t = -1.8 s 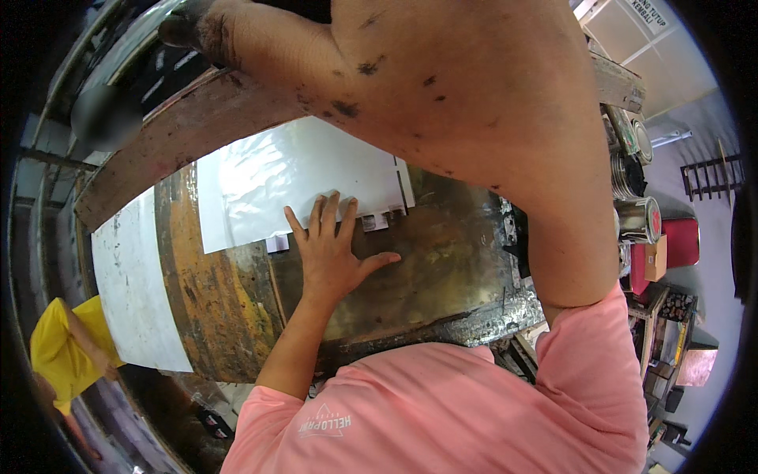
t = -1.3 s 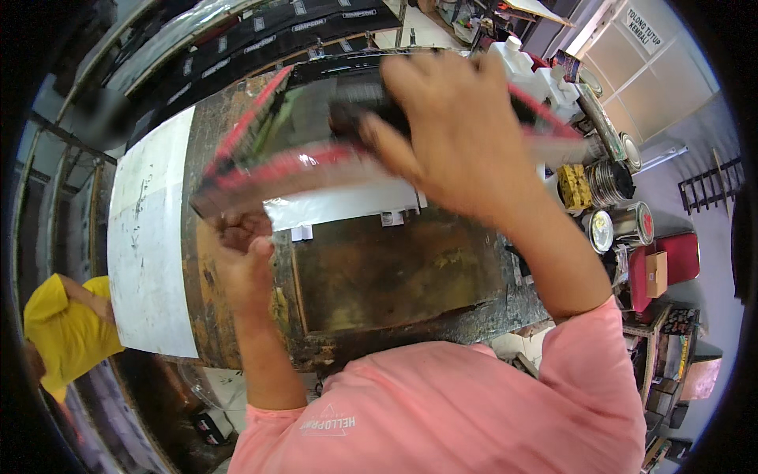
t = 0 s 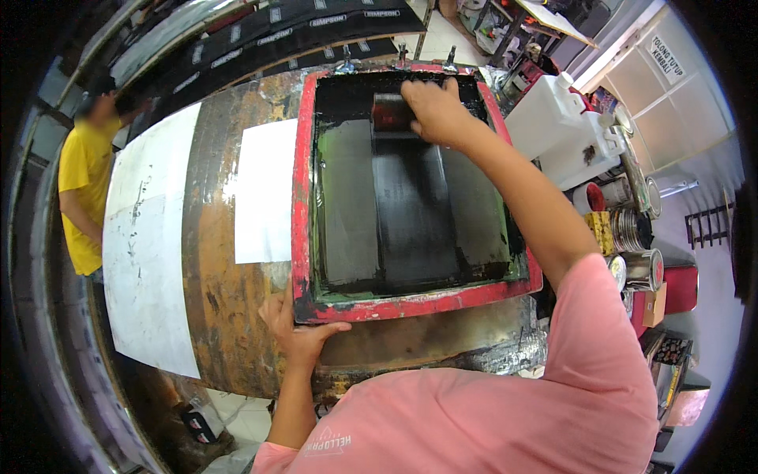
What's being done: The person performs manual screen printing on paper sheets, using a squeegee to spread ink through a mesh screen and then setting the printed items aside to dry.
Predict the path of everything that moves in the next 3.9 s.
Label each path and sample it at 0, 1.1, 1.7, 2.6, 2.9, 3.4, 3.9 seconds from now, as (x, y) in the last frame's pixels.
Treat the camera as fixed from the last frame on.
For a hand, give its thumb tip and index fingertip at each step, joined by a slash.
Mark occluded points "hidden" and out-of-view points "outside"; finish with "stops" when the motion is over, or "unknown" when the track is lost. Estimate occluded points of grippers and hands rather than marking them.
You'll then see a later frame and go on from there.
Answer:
red-edged screen printing frame: (409, 196) (455, 105) (352, 117) (368, 120) (359, 112) (390, 117) (440, 165)
ink-stained wooden squeegee: (397, 113) (479, 51) (472, 80) (483, 89) (479, 72) (470, 48) (459, 91)
clear plastic sheet: (366, 251) (366, 251) (265, 285) (157, 339) (157, 346) stops
clear plastic sheet: hidden (97, 153) (97, 153) (97, 153) (99, 291) (259, 202) (374, 225)
left hand: (350, 326)/(291, 277) (320, 255)/(273, 223) (223, 324)/(203, 310) (138, 344)/(117, 345) (217, 228)/(193, 206) (332, 196)/(317, 179) (414, 276)/(376, 222)
right hand: (419, 123)/(410, 100) (494, 27)/(544, 68) (493, 72)/(510, 33) (507, 79)/(529, 44) (502, 68)/(521, 36) (485, 48)/(514, 24) (466, 75)/(524, 85)

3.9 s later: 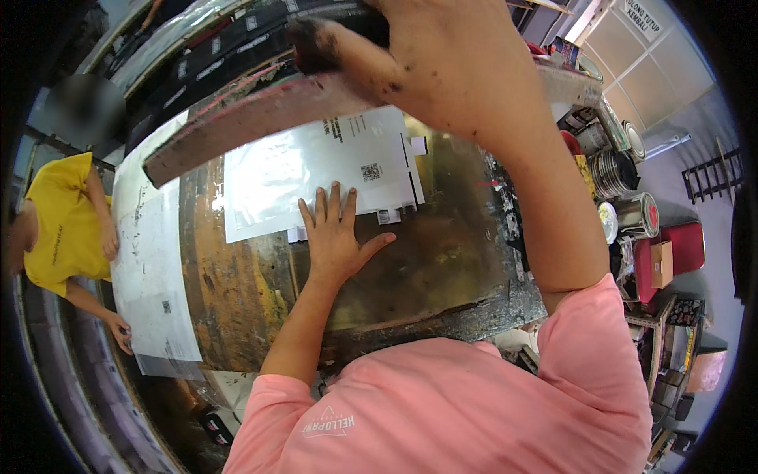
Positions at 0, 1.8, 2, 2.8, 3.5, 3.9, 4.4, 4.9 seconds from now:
red-edged screen printing frame: (332, 97) (374, 149) (373, 156) (371, 161) (373, 161) (367, 164) (371, 165) (374, 163)
ink-stained wooden squeegee: (332, 41) (378, 196) (376, 181) (357, 71) (372, 55) (381, 143) (378, 216) (370, 175)
left hand: (390, 238)/(349, 192) (310, 267)/(263, 225) (331, 284)/(277, 246) (333, 290)/(276, 244) (336, 295)/(277, 249) (333, 291)/(276, 247) (332, 282)/(284, 245) (332, 292)/(289, 260)
right hand: (322, 28)/(397, 24) (408, 204)/(399, 177) (406, 183)/(393, 158) (381, 79)/(369, 53) (382, 68)/(384, 47) (406, 156)/(402, 123) (405, 216)/(396, 202) (395, 177)/(385, 162)

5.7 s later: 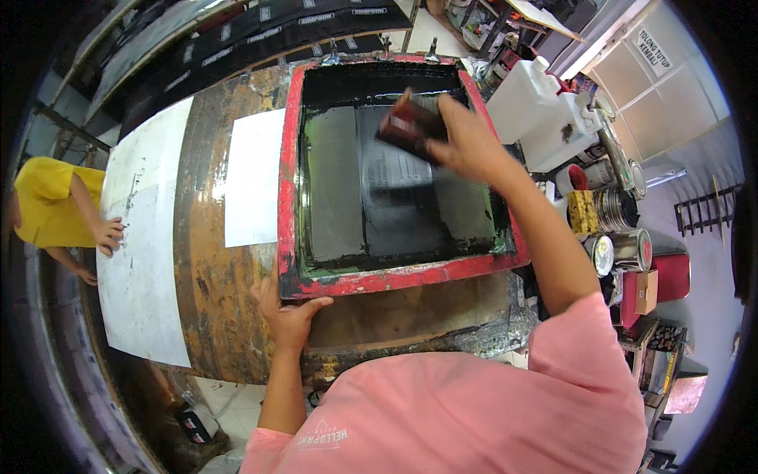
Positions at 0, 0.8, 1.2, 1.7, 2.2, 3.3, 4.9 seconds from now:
red-edged screen printing frame: (397, 175) (410, 79) (436, 48) (328, 82) (331, 89) (387, 174) (390, 174)
ink-stained wooden squeegee: (413, 128) (381, 16) outside (435, 26) (444, 43) (446, 210) (374, 90)
clear plastic sheet: hidden (389, 168) (393, 157) (179, 228) (143, 276) (85, 239) hidden
left hand: (330, 301)/(274, 258) (319, 255)/(275, 226) (302, 204)/(259, 189) (146, 257)/(128, 247) (160, 252)/(129, 258) (336, 294)/(280, 255) (335, 302)/(278, 263)
right hand: (424, 144)/(435, 115) outside/(474, 30) outside/(488, 15) (439, 21)/outside (446, 33)/(487, 24) (470, 233)/(470, 196) (390, 93)/(382, 70)

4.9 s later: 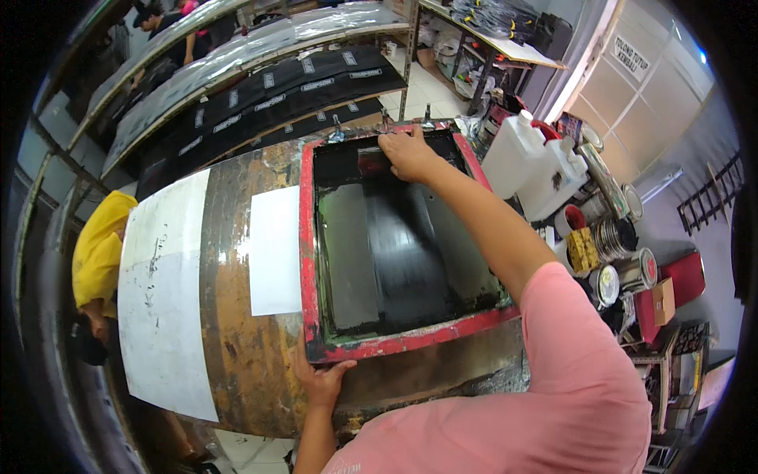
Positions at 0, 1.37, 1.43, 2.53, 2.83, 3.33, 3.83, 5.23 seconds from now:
red-edged screen printing frame: (400, 243) (392, 230) (405, 237) (401, 236) (399, 235) (402, 240) (406, 236) (401, 232)
ink-stained wooden squeegee: (379, 161) (386, 324) (391, 326) (353, 335) (351, 341) (365, 334) stops
small white cup with red interior: (570, 219) (570, 219) (570, 219) (570, 219) (570, 219) (568, 216) (574, 201) (500, 332)
left hand: (358, 363)/(302, 329) (339, 342)/(297, 317) (337, 343)/(300, 319) (328, 345)/(288, 319) (326, 345)/(289, 320) (332, 346)/(294, 321) (345, 349)/(300, 321) (336, 368)/(281, 354)
right hand: (394, 163)/(385, 142) (413, 337)/(406, 317) (408, 338)/(400, 317) (374, 346)/(366, 334) (365, 362)/(359, 333) (564, 222)/(577, 210) (579, 204)/(580, 200) (481, 374)/(489, 358)

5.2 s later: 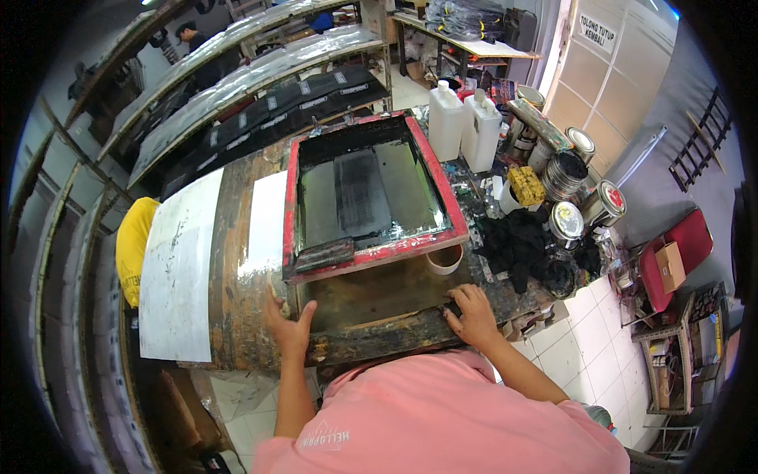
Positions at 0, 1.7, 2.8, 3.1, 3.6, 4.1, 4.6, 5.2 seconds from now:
left hand: (312, 302)/(268, 288) (326, 347)/(277, 327) (324, 329)/(286, 315) (310, 332)/(284, 316) (235, 342)/(239, 356) (241, 344)/(241, 351) (293, 324)/(287, 330) (375, 295)/(350, 253)
right hand: (446, 313)/(451, 294) (456, 367)/(460, 335) (440, 315)/(453, 301) (447, 303)/(455, 299) (492, 311)/(501, 310) (460, 324)/(468, 323) (488, 314)/(496, 313) (547, 298)/(563, 280)

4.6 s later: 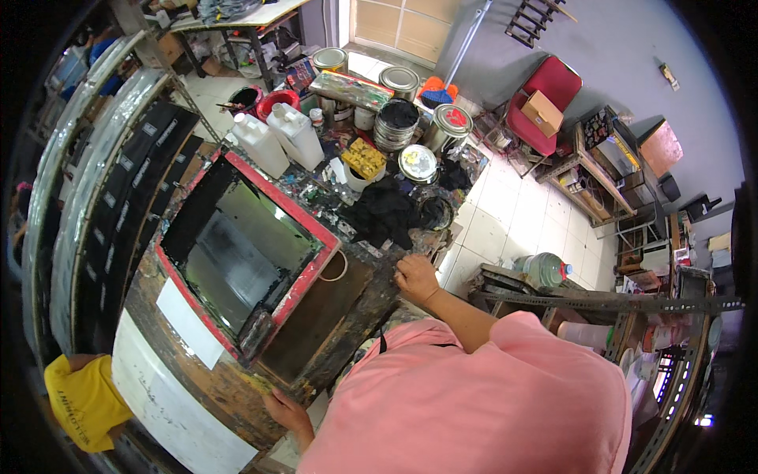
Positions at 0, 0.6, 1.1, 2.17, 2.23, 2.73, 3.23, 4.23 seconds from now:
ink-stained wooden squeegee: (255, 332) (257, 328) (259, 334) (271, 323) (272, 323) (269, 327) (268, 328) (273, 320)
small black rag wad: (435, 212) (435, 212) (425, 201) (272, 239) stops
white plastic jerrycan: (295, 135) (295, 135) (295, 135) (295, 135) (295, 135) (295, 135) (295, 135) (319, 191)
left hand: (277, 386)/(277, 390) (308, 329)/(268, 316) (289, 335)/(257, 329) (299, 322)/(276, 311) (300, 324)/(274, 312) (296, 327)/(270, 316) (292, 327)/(271, 317) (296, 320)/(274, 309)
right hand: (395, 275)/(400, 271) (435, 227)/(441, 204) (431, 212)/(431, 195) (329, 209)/(331, 183) (338, 207)/(340, 181) (392, 146)/(401, 125) (407, 119)/(412, 104) (303, 193)/(292, 160)

